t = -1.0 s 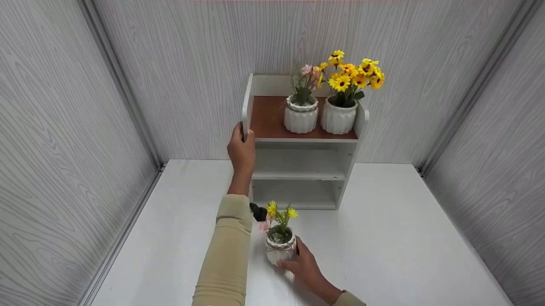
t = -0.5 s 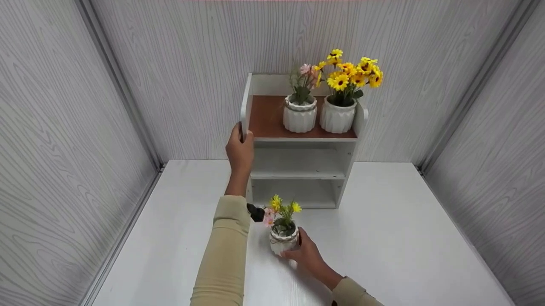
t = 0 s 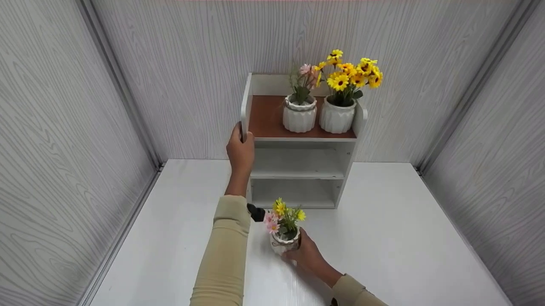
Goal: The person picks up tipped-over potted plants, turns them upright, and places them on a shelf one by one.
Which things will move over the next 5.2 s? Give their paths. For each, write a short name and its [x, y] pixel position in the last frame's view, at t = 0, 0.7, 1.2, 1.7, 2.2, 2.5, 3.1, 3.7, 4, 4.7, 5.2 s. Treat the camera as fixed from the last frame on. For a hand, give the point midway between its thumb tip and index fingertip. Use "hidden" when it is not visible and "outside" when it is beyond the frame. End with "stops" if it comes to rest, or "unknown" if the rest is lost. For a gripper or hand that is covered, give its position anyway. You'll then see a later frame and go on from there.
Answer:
white pot with pink and yellow flowers: [285, 239] [285, 239] [286, 239] [285, 239] [285, 239] [285, 238] [291, 233] [296, 205] [296, 188] [282, 142] [272, 128]
right hand: [285, 235] [290, 231] [285, 228] [284, 227] [283, 228] [283, 227] [290, 221] [296, 194] [296, 176] [282, 131] [270, 117]

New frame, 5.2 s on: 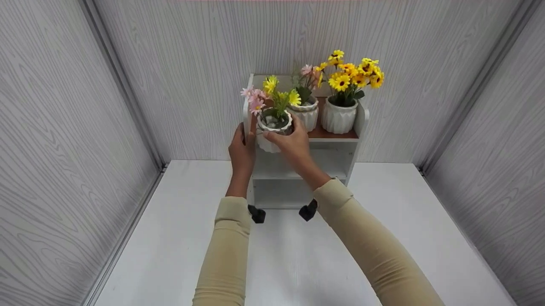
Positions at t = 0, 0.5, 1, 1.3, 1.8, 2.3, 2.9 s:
white pot with pink and yellow flowers: [274, 128] [272, 124] [271, 120] [269, 117] [267, 114] stops
right hand: [272, 117] [270, 112] [271, 109] [270, 105] [266, 102] stops

